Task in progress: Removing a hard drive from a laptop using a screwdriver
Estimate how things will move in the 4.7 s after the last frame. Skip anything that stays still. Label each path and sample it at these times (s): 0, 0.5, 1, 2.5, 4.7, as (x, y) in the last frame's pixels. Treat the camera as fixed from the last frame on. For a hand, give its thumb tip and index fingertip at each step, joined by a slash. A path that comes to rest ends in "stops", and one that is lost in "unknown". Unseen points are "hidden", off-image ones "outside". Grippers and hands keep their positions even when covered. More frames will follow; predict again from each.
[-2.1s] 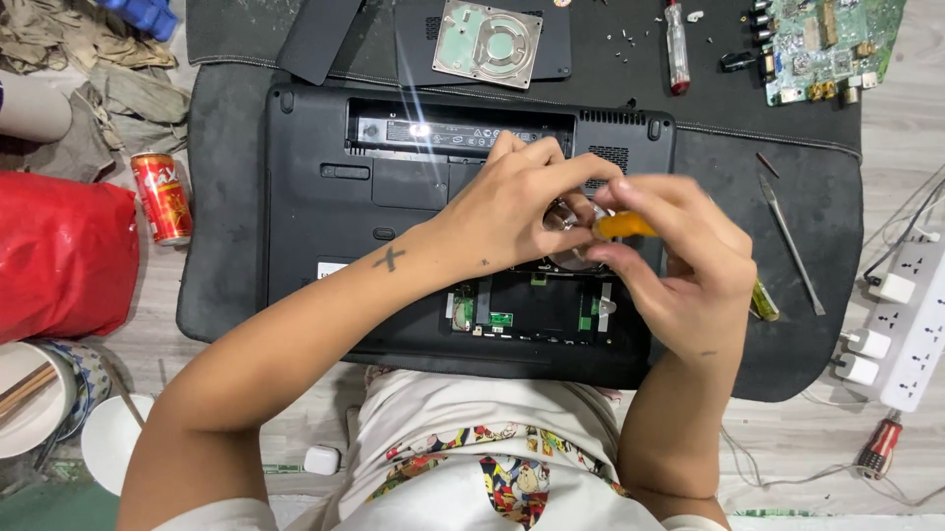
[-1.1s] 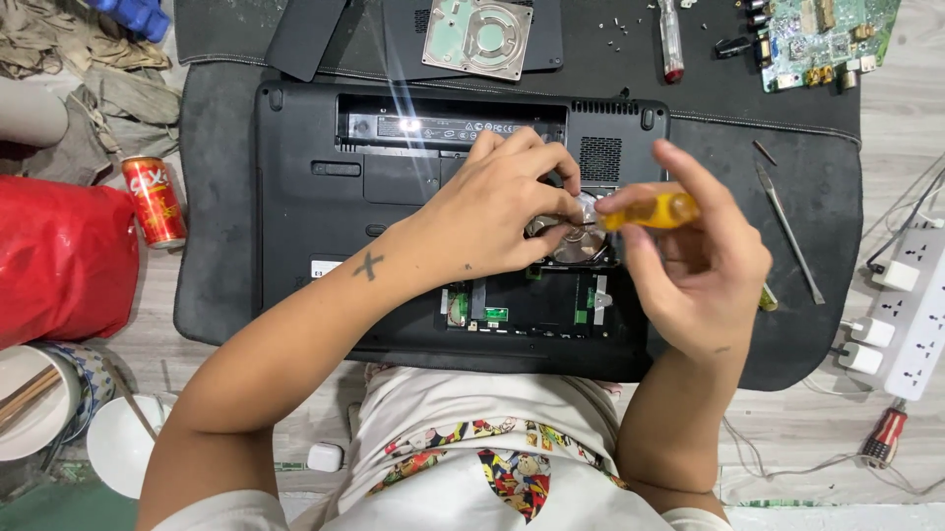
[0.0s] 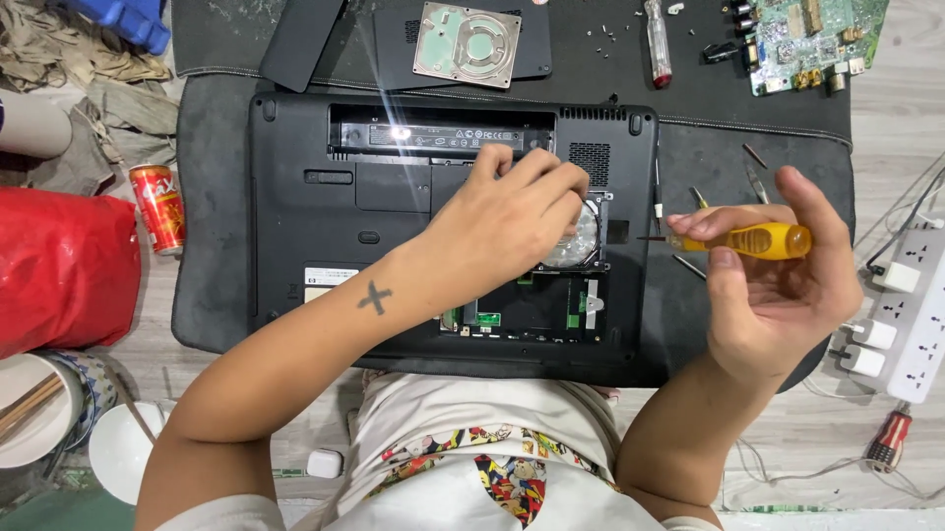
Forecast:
yellow-handled screwdriver: (753, 240) (781, 265) (768, 261) (766, 263) (801, 280)
left hand: (557, 198)/(559, 212) (544, 194)/(537, 192) (559, 224)/(555, 229) (541, 234)/(556, 214) unknown
right hand: (727, 238)/(785, 177) (756, 274)/(824, 196) (750, 261)/(806, 193) (747, 263)/(802, 199) (780, 284)/(833, 220)

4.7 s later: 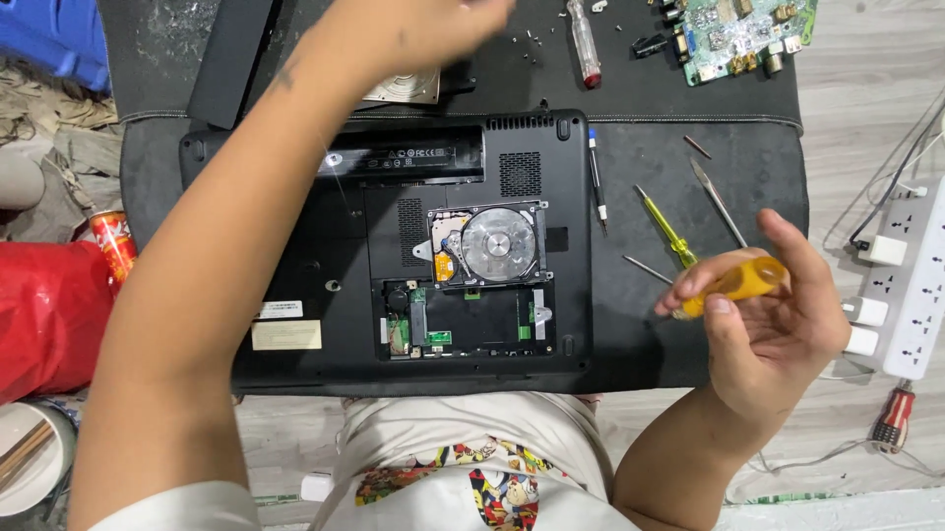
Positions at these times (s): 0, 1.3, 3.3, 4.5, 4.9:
yellow-handled screwdriver: (735, 283) (623, 361) (637, 331) (628, 335) (626, 315)
opened hard drive: (489, 243) (517, 346) (554, 285) (546, 287) (513, 248)
shiny hard drive platter: (498, 243) (525, 346) hidden hidden outside
right hand: (716, 289)/(761, 219) (534, 402)/(554, 259) (571, 329)/(636, 259) (559, 333)/(627, 274) (555, 314)/(615, 255)

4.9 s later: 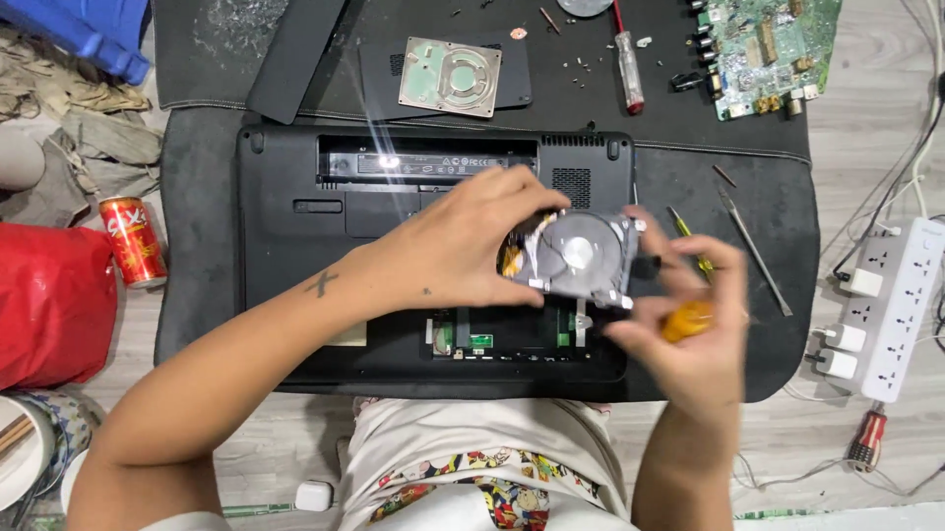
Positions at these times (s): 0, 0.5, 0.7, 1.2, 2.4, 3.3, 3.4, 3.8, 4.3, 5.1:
yellow-handled screwdriver: (685, 320) hidden hidden hidden (610, 332) (607, 331) (629, 320) (699, 253) (626, 278) (624, 187)
opened hard drive: (570, 255) (554, 226) (556, 227) (558, 228) (557, 236) (553, 236) (553, 236) (544, 244) (549, 247) (548, 251)
left hand: (539, 309)/(565, 208) (534, 286)/(556, 189) (529, 281)/(558, 186) (523, 278)/(567, 183) (521, 275)/(569, 190) (519, 273)/(567, 182) (520, 274)/(560, 170) (491, 263)/(550, 193) (499, 207)/(507, 190) (525, 233)/(530, 221)
right hand: (613, 318)/(676, 265) outside/(653, 514) outside/(662, 516) (671, 522)/(631, 492) (573, 328)/(580, 243) (576, 329)/(581, 241) (600, 320)/(615, 234) (687, 253)/(710, 212) (607, 272)/(599, 240) (598, 187)/(634, 164)

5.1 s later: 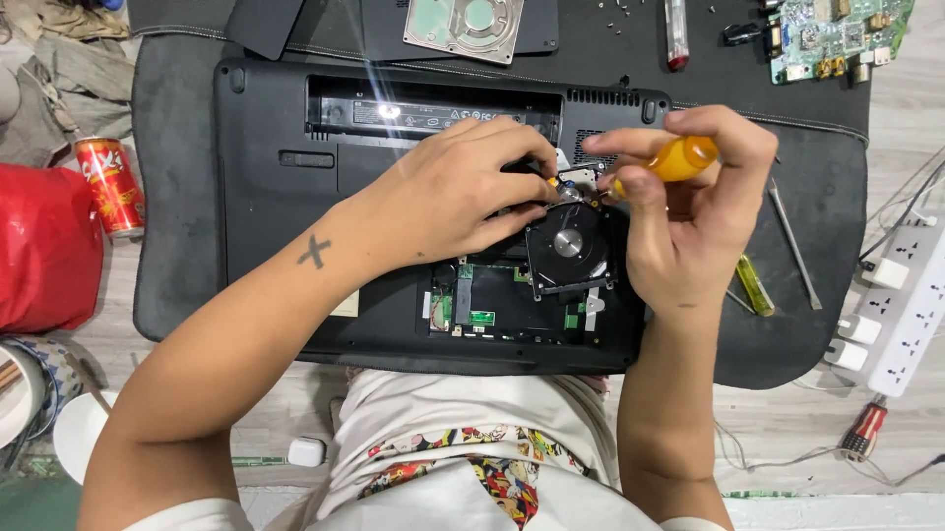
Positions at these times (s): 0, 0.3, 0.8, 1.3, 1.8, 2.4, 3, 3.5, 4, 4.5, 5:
yellow-handled screwdriver: (669, 164) (652, 162) (619, 181) (628, 178) (638, 175) (634, 168) (631, 169) (623, 179) (615, 185) (630, 189) (631, 195)
left hand: (541, 208)/(547, 195) (542, 206)/(547, 192) (545, 209)/(544, 192) (539, 197)/(550, 183) (520, 152)/(543, 141) (567, 227)/(561, 182) (562, 214)/(568, 184) (560, 209)/(567, 187) (557, 207)/(572, 185) (566, 209)/(571, 187) (571, 210)/(579, 194)
right hand: (637, 161)/(683, 136) (615, 158)/(654, 137) (561, 187)/(612, 150) (570, 181)/(617, 136) (583, 176)/(630, 125) (582, 166)/(634, 124) (587, 171)/(624, 122) (565, 195)/(613, 136) (600, 172)/(597, 148) (575, 200)/(634, 115) (585, 202)/(615, 157)

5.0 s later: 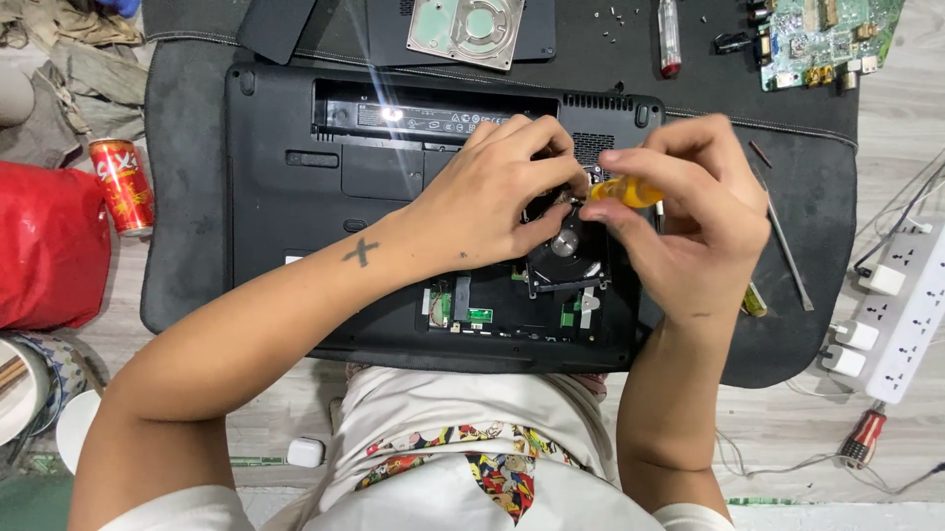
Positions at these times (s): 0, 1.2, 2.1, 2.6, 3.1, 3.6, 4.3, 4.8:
yellow-handled screwdriver: (625, 192) (657, 185) (774, 180) (773, 180) (773, 180) (774, 180) stops
left hand: (568, 208)/(576, 192) (571, 212)/(579, 200) (567, 202)/(571, 201) (556, 190)/(567, 199) (588, 190)/(572, 192) (570, 176)/(557, 165) (550, 201)/(567, 222) (554, 106)/(582, 94)
right hand: (581, 198)/(610, 155) (669, 189)/(677, 146) (816, 178)/(851, 133) (804, 177)/(840, 128) (806, 176)/(833, 130) (807, 175)/(833, 131) (810, 177)/(837, 131) (813, 180)/(842, 130)

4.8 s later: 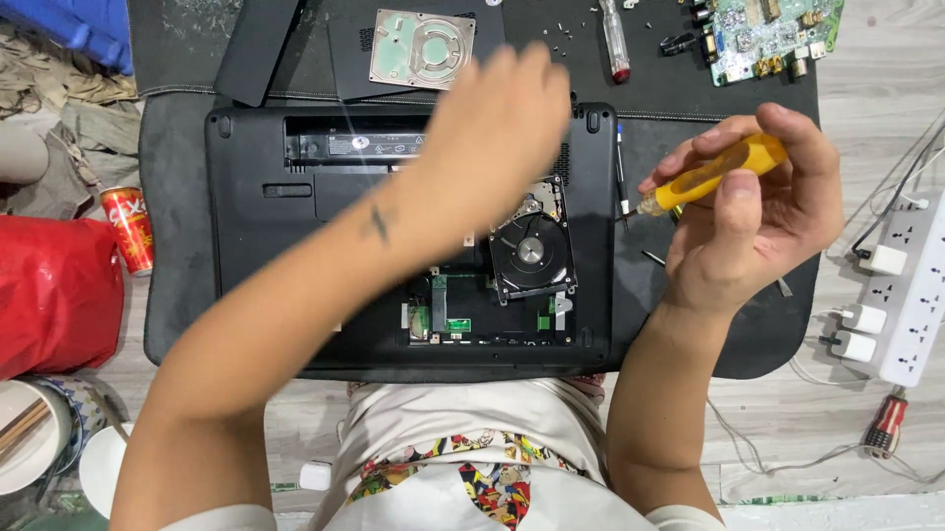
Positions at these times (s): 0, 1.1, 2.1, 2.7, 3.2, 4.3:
yellow-handled screwdriver: (712, 174) (592, 159) (539, 175) (535, 172) (524, 171) (526, 180)
left hand: (515, 120)/(540, 106) (489, 199)/(486, 177) (518, 313)/(500, 176) (522, 312)/(499, 176) (520, 313)/(500, 178) (534, 200)/(537, 155)
right hand: (740, 168)/(759, 118) (590, 165)/(617, 114) (508, 177)/(540, 145) (505, 165)/(526, 140) (530, 174)/(512, 138) (494, 204)/(521, 148)

